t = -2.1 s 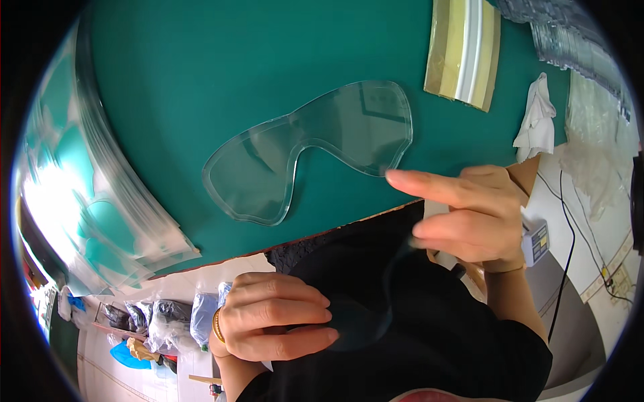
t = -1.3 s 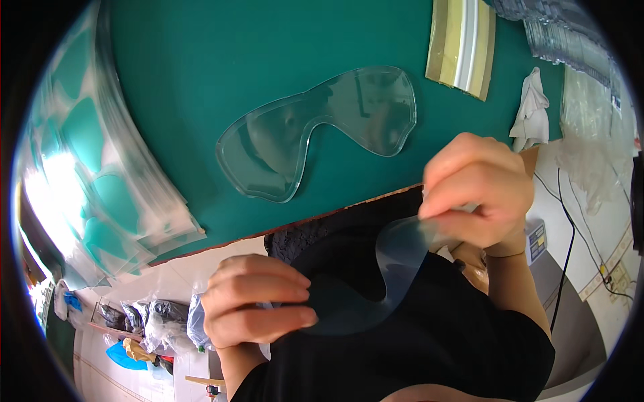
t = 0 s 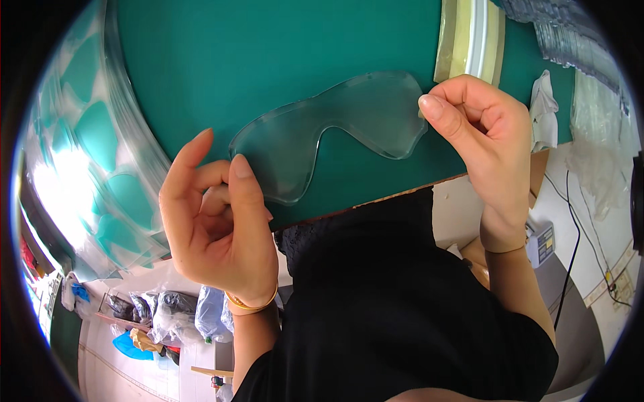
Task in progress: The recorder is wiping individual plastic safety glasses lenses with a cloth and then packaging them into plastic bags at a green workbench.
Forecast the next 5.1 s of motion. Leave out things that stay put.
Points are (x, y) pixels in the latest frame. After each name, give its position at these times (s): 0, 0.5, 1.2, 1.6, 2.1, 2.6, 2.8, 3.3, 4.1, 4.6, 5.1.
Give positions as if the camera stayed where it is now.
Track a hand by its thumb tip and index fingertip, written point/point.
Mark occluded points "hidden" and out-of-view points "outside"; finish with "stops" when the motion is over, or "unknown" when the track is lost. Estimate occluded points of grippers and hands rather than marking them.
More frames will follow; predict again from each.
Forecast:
clear goggle lens: (322, 113) (322, 113) (322, 113) (322, 113) (322, 113) (322, 113) (322, 113) (322, 113) (322, 113) (294, 106) hidden
goggle-shaped protective film: (323, 111) (322, 112) (326, 107) (313, 103) (319, 106) (325, 108) (336, 117) (283, 142) (341, 85) (300, 113) hidden
yellow and white squeegee card: (471, 38) (471, 38) (471, 41) (394, 91) (469, 117) (408, 72) (391, 65) (302, 53) (250, 113) (477, 34) (485, 43)
right hand: (423, 104)/(427, 112) (420, 105)/(426, 113) (462, 35)/(519, 22) (401, 119)/(440, 86) (475, 115)/(494, 93) (414, 81)/(437, 70) (400, 87)/(430, 66) (309, 90)/(350, 43) (267, 151)/(293, 96) (518, 50)/(524, 38) unknown

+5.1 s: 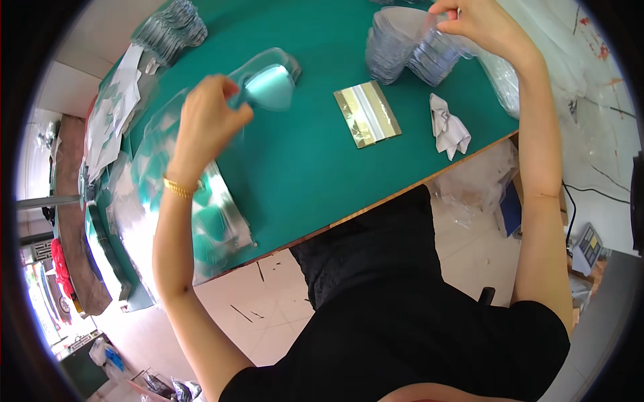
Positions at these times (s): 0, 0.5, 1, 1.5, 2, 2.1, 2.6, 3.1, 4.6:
clear goggle lens: (240, 88) (245, 73) stops
goggle-shaped protective film: (240, 88) (245, 73) stops
white wiping cloth: (448, 128) (448, 128) (451, 128) (476, 180) (466, 167) (459, 165) (472, 155) (493, 199) (416, 213)
clear goggle lens: (415, 28) (304, 176) stops
left hand: (245, 108)/(234, 93) (237, 118)/(237, 94) (350, 226)/(355, 206) (460, 175)/(471, 168) (447, 167)/(463, 170) (459, 181)/(464, 172) (468, 217)/(467, 163) (448, 218)/(444, 168) (357, 191)/(415, 190)
right hand: (460, 35)/(445, 18) (326, 174)/(323, 163) (454, 111)/(460, 109) (490, 139)/(476, 143) (477, 165)/(472, 169) (466, 177)/(463, 170) (470, 182)/(469, 177) (504, 186)/(503, 182) (445, 207)/(442, 189)

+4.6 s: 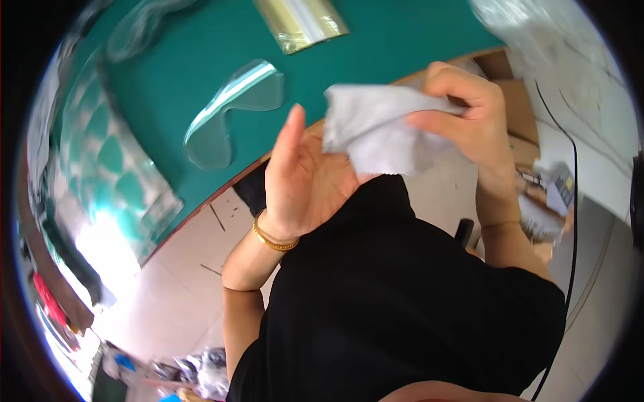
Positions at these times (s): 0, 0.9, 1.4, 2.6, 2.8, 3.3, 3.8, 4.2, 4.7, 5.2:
white wiping cloth: (384, 128) (198, 134) (195, 115) (402, 20) (394, 18) stops
goggle-shaped protective film: hidden hidden hidden hidden hidden (77, 162) (65, 161) (96, 156) (221, 151) (246, 126)
left hand: (294, 104)/(379, 101) (230, 166)/(191, 135) (229, 166)/(189, 135) (185, 171)/(150, 151) (104, 205)/(88, 207) (92, 182)/(90, 184) (83, 186)/(78, 172) (49, 210)/(48, 184) (181, 190)/(170, 183) (206, 162)/(196, 155)
right hand: (424, 123)/(417, 100) (222, 133)/(216, 124) (212, 128)/(216, 116) (409, 4)/(419, 9) outside (70, 169)/(68, 161) (52, 151)/(58, 140) unknown

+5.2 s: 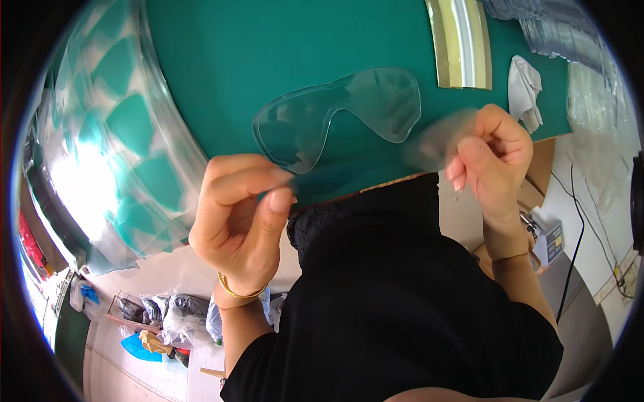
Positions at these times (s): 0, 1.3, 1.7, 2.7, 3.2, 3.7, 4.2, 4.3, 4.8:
yellow and white squeegee card: (461, 42) (461, 42) (461, 42) (420, 72) (393, 86) (364, 80) (348, 77) (373, 78) (377, 55)
goggle-shaped protective film: (367, 166) (337, 97) (334, 100) (328, 89) (327, 89) (320, 98) (307, 100) (316, 88) (328, 72)
left hand: (291, 187)/(278, 174) (259, 138)/(223, 111) unknown
right hand: (460, 137)/(458, 141) (422, 109)/(423, 119) (418, 111)/(420, 121) (420, 102)/(446, 61) (412, 85)/(436, 39) (371, 87)/(403, 39) (361, 79)/(387, 34) (391, 68)/(418, 20) (379, 56)/(414, 14)

